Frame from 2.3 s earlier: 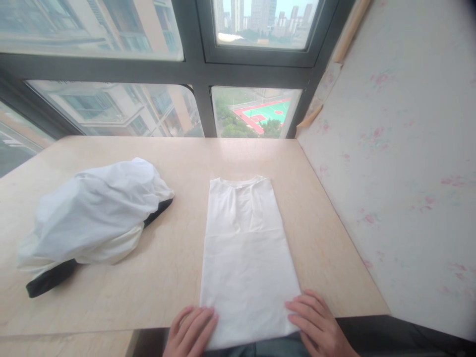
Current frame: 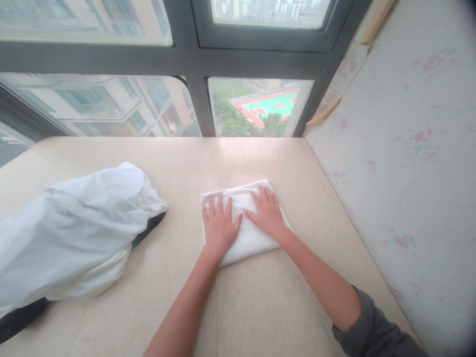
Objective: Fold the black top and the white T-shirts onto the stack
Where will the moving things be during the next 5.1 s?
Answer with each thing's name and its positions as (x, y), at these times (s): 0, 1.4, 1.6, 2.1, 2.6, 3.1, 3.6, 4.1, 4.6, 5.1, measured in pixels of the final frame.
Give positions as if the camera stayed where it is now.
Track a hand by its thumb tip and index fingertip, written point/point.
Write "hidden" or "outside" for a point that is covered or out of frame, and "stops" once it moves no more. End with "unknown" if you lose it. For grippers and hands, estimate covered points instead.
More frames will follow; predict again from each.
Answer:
plain white folded T-shirt: (242, 221) (290, 185) (295, 178) (301, 177) (305, 183) stops
white sleeveless shirt with black lettering: (74, 228) (74, 228) (74, 228) (74, 228) (74, 228) (74, 225) (46, 142) (231, 237) (235, 241) (233, 261)
left hand: (240, 214)/(230, 198) (221, 242)/(221, 231) (220, 241)/(220, 231) (220, 242)/(221, 232) (212, 243)/(213, 231) (97, 232)/(95, 221) unknown
right hand: (246, 210)/(250, 194) (282, 201)/(283, 188) (288, 189)/(288, 180) (293, 189)/(294, 179) (283, 220)/(275, 208) (272, 236)/(264, 227) (272, 237)/(264, 229) (276, 234)/(270, 222) (276, 242)/(268, 231) (283, 276)/(278, 273)

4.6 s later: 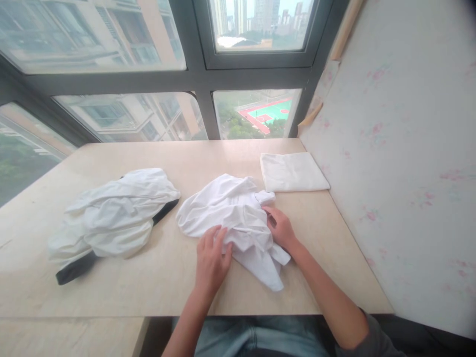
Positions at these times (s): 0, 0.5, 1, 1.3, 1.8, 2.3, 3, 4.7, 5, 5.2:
white sleeveless shirt with black lettering: (234, 221) (232, 235) (231, 242) (232, 239) (230, 241) (230, 244) (230, 244) (221, 205) (233, 210) (235, 215)
left hand: (229, 245)/(228, 231) (195, 263)/(200, 256) (241, 228)/(250, 224) (245, 196)/(247, 200) (229, 210)/(232, 207) (235, 253)/(230, 267) (181, 237)/(188, 236) (77, 22)/(92, 48) (174, 122)/(172, 121) (193, 157)/(194, 150)
right hand: (268, 220)/(261, 212) (269, 239)/(266, 239) (254, 258)/(249, 256) (255, 278)/(250, 273) (240, 262)/(233, 250) (233, 197)/(230, 187) (269, 203)/(263, 203) outside/(312, 15) (257, 115)/(256, 114) (259, 133)/(258, 130)

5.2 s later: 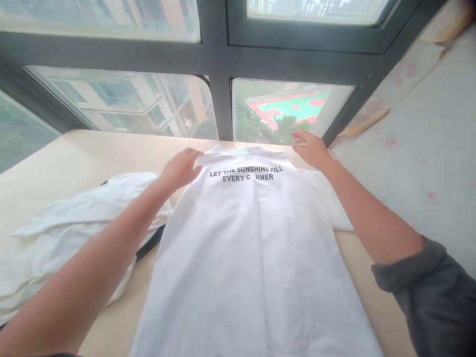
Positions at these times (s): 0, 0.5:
left hand: (200, 168)/(201, 157) (138, 261)/(147, 242)
right hand: (294, 146)/(291, 140) (366, 298)/(355, 284)

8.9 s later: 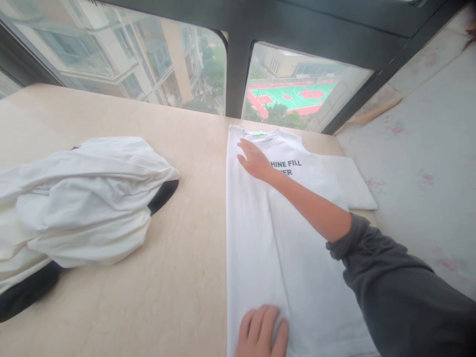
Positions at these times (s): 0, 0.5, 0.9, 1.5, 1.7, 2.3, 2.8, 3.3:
white sleeveless shirt with black lettering: (286, 238) (293, 248) (289, 242) (283, 239) (281, 242) (290, 250) (286, 246) (282, 246)
left hand: (275, 336)/(287, 325) outside/(293, 313) (286, 351)/(290, 312) outside/(351, 346) outside/(346, 352) (401, 349)/(385, 320) (366, 336)/(361, 296) (363, 349)/(376, 340)
right hand: (239, 157)/(237, 147) (251, 218)/(246, 197) (354, 263)/(345, 245) (397, 327)/(393, 329) (398, 331)/(383, 305) outside/(373, 299) (357, 199)/(353, 188) (329, 173)/(327, 162)

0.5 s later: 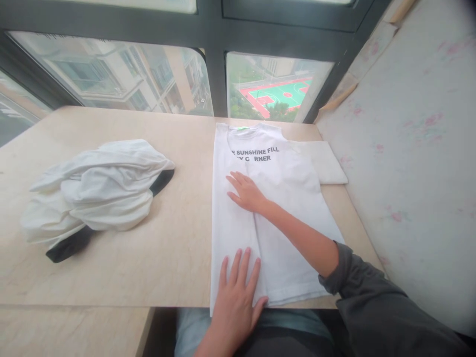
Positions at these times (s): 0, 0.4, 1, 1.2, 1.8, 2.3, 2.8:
left hand: (261, 294)/(261, 261) (256, 289)/(258, 261) (297, 299)/(309, 286) (287, 297)/(304, 289) (336, 275)/(333, 261) (320, 276)/(321, 250) (315, 284)/(327, 278)
right hand: (230, 195)/(226, 179) (316, 225)/(311, 212) (354, 274)/(353, 278) (354, 276)/(346, 261) (329, 287)/(325, 247) (321, 174)/(320, 166) (299, 155)/(299, 147)

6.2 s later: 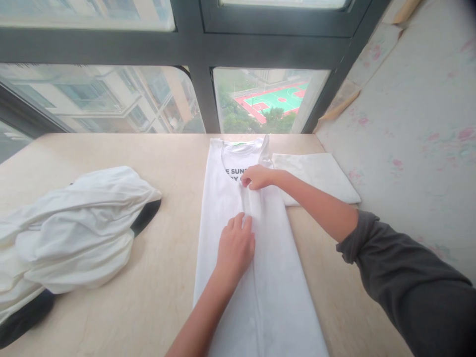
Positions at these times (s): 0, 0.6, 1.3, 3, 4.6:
white sleeveless shirt with black lettering: (249, 243) (250, 249) (251, 252) (249, 234) (248, 301)
left hand: (248, 233)/(252, 222) outside/(270, 319) outside/(267, 331) unknown
right hand: (254, 187)/(246, 189) (258, 189)/(248, 186) (248, 185)/(247, 182) (244, 153)/(246, 143) outside

